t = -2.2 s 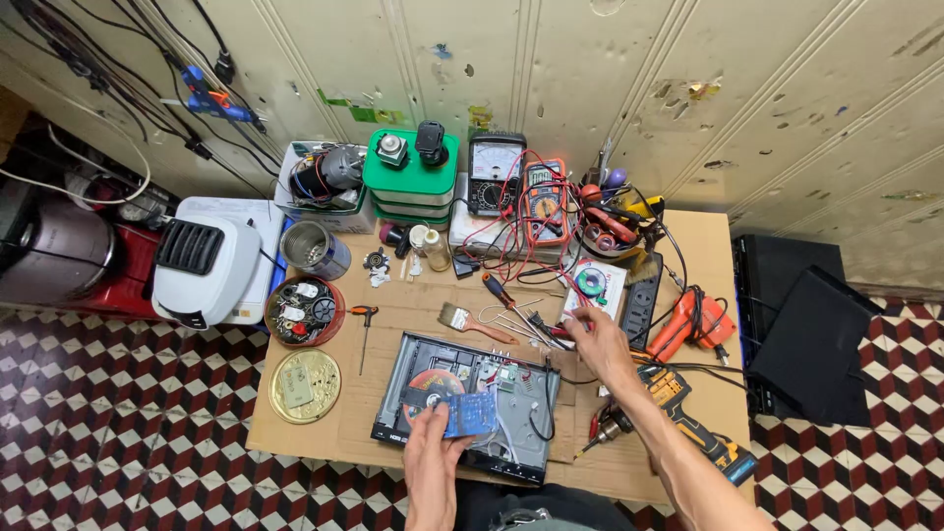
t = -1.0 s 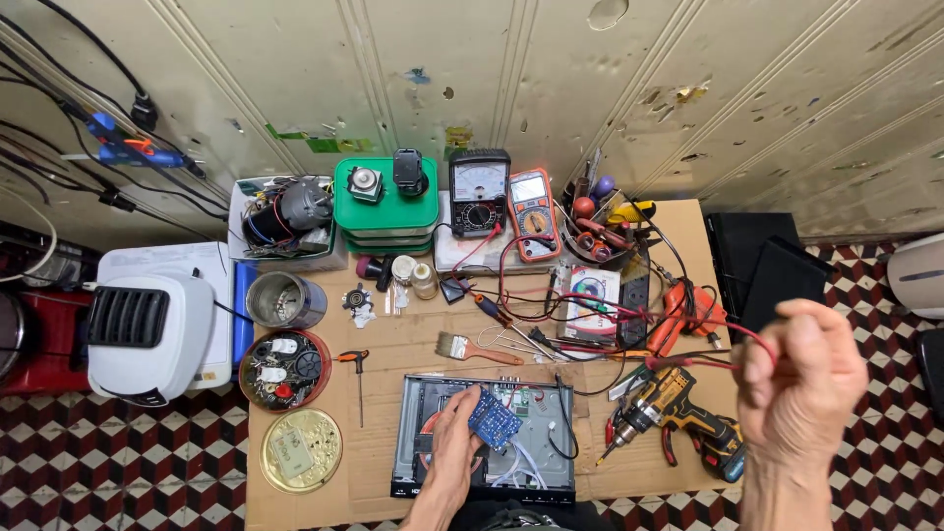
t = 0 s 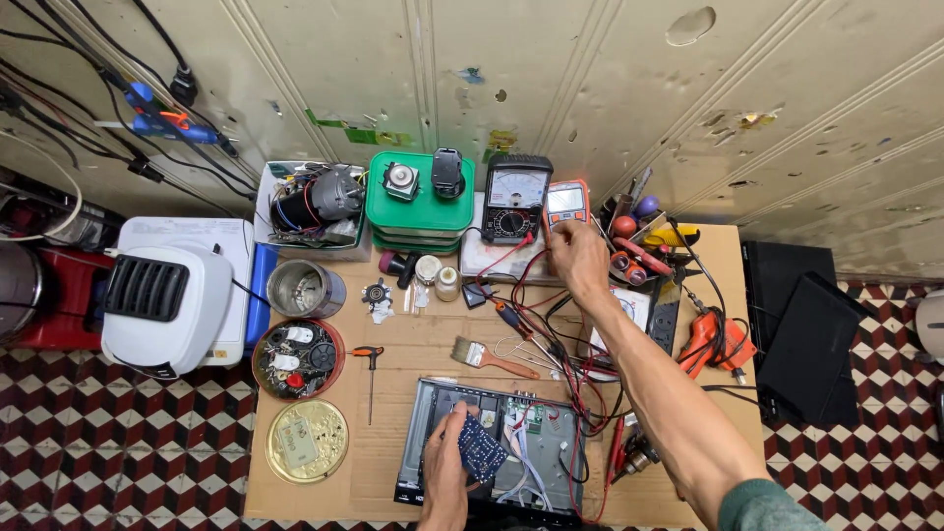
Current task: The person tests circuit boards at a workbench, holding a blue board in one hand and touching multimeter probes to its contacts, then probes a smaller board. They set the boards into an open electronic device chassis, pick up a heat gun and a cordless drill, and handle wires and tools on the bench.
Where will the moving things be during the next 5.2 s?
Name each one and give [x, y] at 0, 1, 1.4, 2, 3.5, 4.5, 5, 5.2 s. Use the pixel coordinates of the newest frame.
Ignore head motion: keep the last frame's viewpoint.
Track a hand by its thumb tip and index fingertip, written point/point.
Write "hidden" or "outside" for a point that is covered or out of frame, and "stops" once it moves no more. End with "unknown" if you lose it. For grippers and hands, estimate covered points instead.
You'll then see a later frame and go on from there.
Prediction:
blue circuit board: [481, 448] [481, 430] [483, 424] [486, 431] [517, 399] [525, 435] [534, 415] [536, 412]
red and black multimeter probes with leads: [614, 447] [614, 447] [614, 447] [614, 447] [614, 447] [576, 427] [578, 412] [582, 404]
left hand: [456, 407]/[478, 416] [461, 387]/[479, 398] [465, 380]/[484, 387] [468, 384]/[486, 398] [528, 360]/[535, 360] [544, 397]/[552, 398] [546, 372]/[561, 372] [547, 371]/[563, 372]
right hand: [553, 235]/[551, 233] [490, 261]/[497, 258] [503, 289]/[501, 291] [503, 315]/[507, 298] [536, 298]/[525, 297] [547, 354]/[533, 371] [574, 358]/[560, 372] [587, 358]/[571, 368]

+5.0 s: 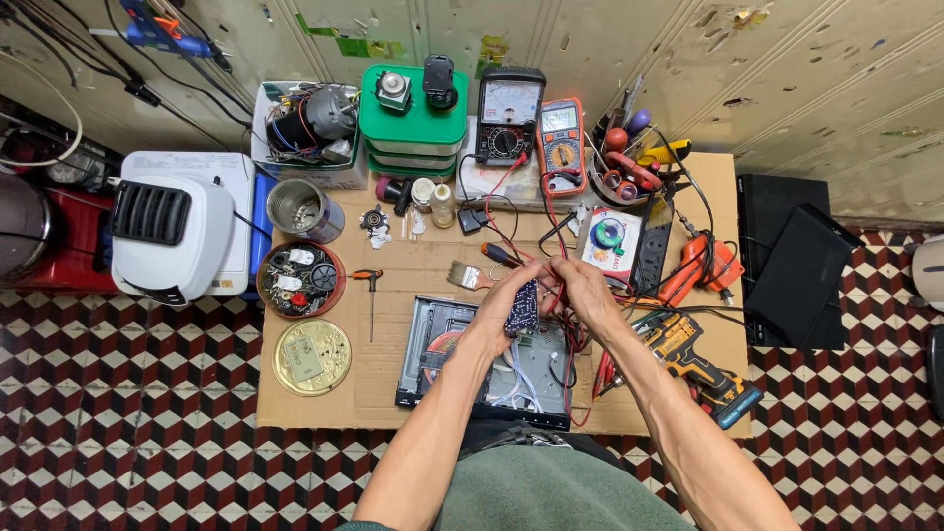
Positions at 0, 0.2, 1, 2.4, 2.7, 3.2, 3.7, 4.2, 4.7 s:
blue circuit board: [522, 307] [524, 302] [472, 254] [443, 251] [500, 287] [613, 428] [580, 422] [599, 431] [582, 427]
red and black multimeter probes with leads: [562, 295] [567, 289] [607, 346] outside [935, 380] [705, 366] [648, 367] [627, 353] [628, 331]
left hand: [533, 264]/[548, 268] [533, 262]/[550, 266] [477, 209]/[482, 228] [435, 215]/[443, 223] [507, 252]/[506, 259] [646, 405]/[641, 374] [603, 380]/[590, 369] [632, 384]/[620, 400] [622, 394]/[614, 402]
right hand: [561, 257]/[548, 274] [574, 257]/[559, 271] [591, 331]/[583, 343] outside outside [709, 307]/[686, 269] [642, 316]/[616, 266] [621, 311]/[617, 269] [609, 343]/[596, 341]

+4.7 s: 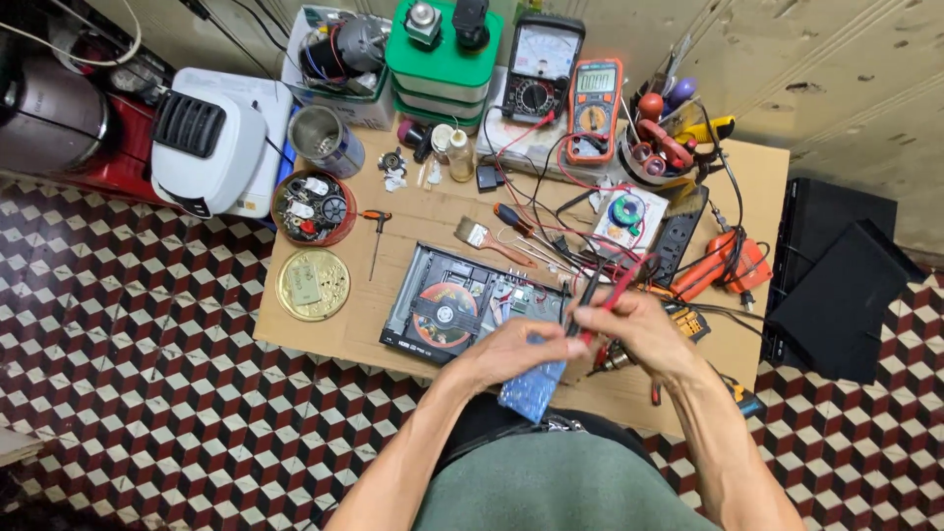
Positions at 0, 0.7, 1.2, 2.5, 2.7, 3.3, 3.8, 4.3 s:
blue circuit board: [533, 386] [563, 304] [558, 309] [553, 288] [556, 289] [569, 282] [576, 272] [576, 270]
red and black multimeter probes with leads: [599, 299] [634, 326] [616, 329] [626, 309] [619, 308] [621, 312] [617, 321] [618, 322]
left hand: [579, 361]/[573, 372] [554, 310]/[551, 276] [543, 314]/[538, 284] [550, 307]/[532, 287] [546, 304]/[530, 290] [541, 301]/[546, 288] stops
right hand: [584, 313]/[574, 311] [604, 320]/[608, 301] [587, 329]/[587, 312] [612, 303]/[608, 287] [598, 307]/[602, 285] [595, 311]/[603, 288] [592, 323]/[605, 300] [596, 325]/[610, 305]

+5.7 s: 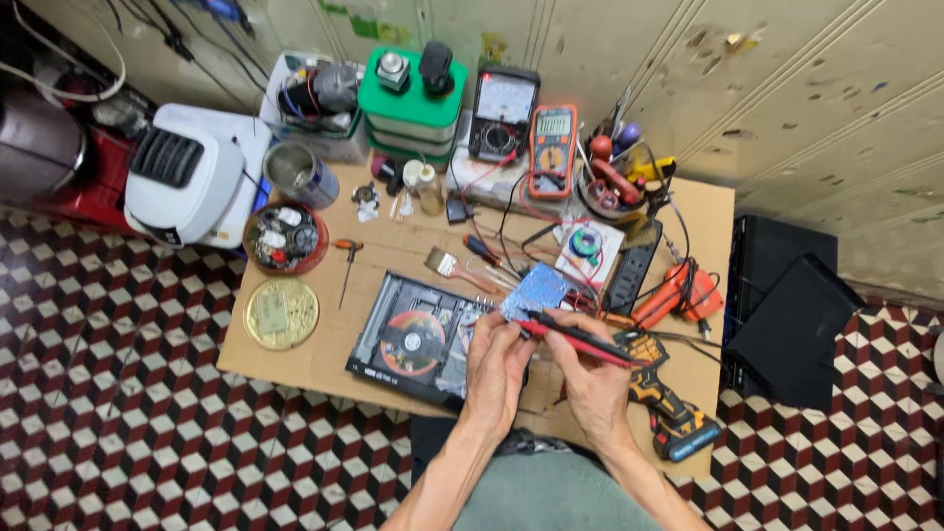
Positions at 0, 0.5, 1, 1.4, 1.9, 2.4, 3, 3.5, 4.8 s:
blue circuit board: [535, 294] [537, 296] [528, 307] [522, 311] [524, 314] [524, 314] [507, 301] [509, 301] [528, 320]
red and black multimeter probes with leads: [577, 339] [581, 339] [602, 330] [595, 329] [601, 328] stops
left hand: [513, 330]/[509, 318] [510, 324]/[508, 312] [498, 323]/[502, 309] [491, 329]/[497, 314] [489, 327]/[500, 312] [489, 327]/[498, 314] [514, 340]/[500, 311] [515, 344]/[498, 311] [497, 331]/[509, 309]
right hand: [553, 339]/[559, 322] [561, 339]/[570, 319] [580, 328]/[589, 309] [573, 330]/[582, 311] [581, 325]/[589, 306] stops

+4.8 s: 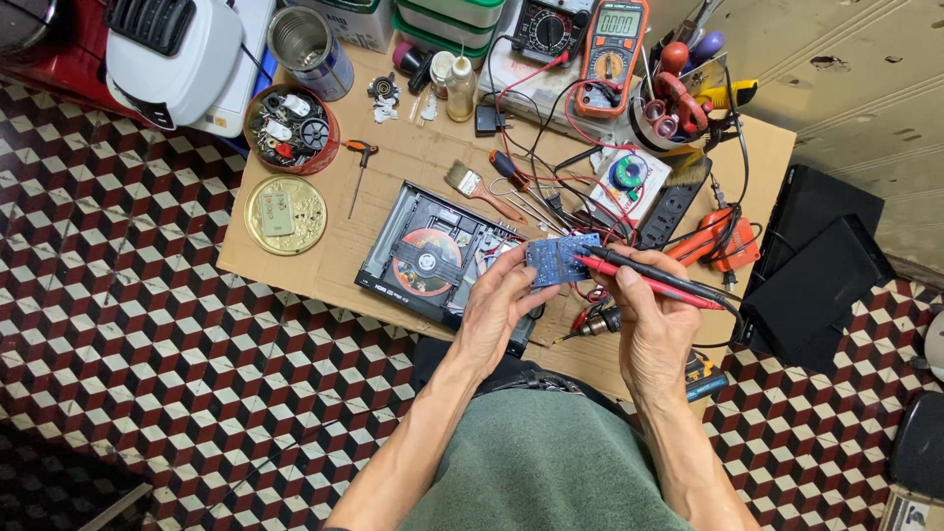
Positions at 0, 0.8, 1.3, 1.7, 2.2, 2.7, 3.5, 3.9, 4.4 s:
blue circuit board: [562, 260] [557, 259] [546, 251] [536, 246] [531, 246] [531, 245] [545, 249] stops
red and black multimeter probes with leads: [651, 277] [643, 278] [640, 278] [636, 278] [629, 278] [631, 278] [648, 284] stops
left hand: [528, 269]/[541, 245] [532, 275]/[540, 247] [546, 288]/[544, 248] [538, 287]/[525, 235] [534, 287]/[520, 233] [532, 288]/[520, 235] [542, 289]/[539, 239] [542, 292]/[535, 239] [544, 288]/[524, 236]
right hand: [627, 272]/[636, 253] [621, 275]/[630, 255] [617, 276]/[627, 258] [610, 276]/[619, 257] [604, 274]/[612, 256] [605, 276]/[612, 258] [625, 279]/[629, 264] stops

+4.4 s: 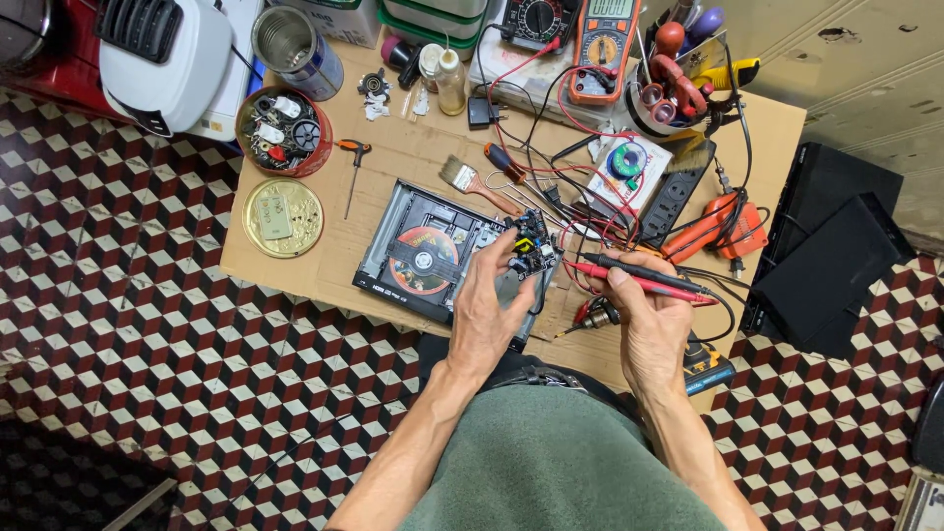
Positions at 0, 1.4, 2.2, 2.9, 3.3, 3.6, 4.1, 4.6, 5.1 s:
blue circuit board: [531, 243] [555, 267] [547, 258] [544, 276] [548, 275] [549, 276] [563, 272] stops
red and black multimeter probes with leads: [640, 277] [644, 276] [627, 282] [611, 282] [615, 278] [614, 275] [621, 276] [625, 286] [610, 299]
left hand: [533, 283]/[511, 231] [517, 262]/[533, 253] [537, 283]/[525, 228] [558, 286]/[549, 228] [567, 285]/[551, 231] [569, 282]/[549, 230] [580, 282]/[564, 220] [568, 288]/[572, 246] [559, 287]/[559, 253]
right hand: [617, 274]/[623, 259] [627, 268]/[628, 257] [592, 278]/[594, 263] [568, 290]/[573, 264] [569, 286]/[571, 263] [570, 284]/[570, 260] [582, 280]/[571, 272] [582, 284]/[590, 261] [577, 288]/[592, 261]

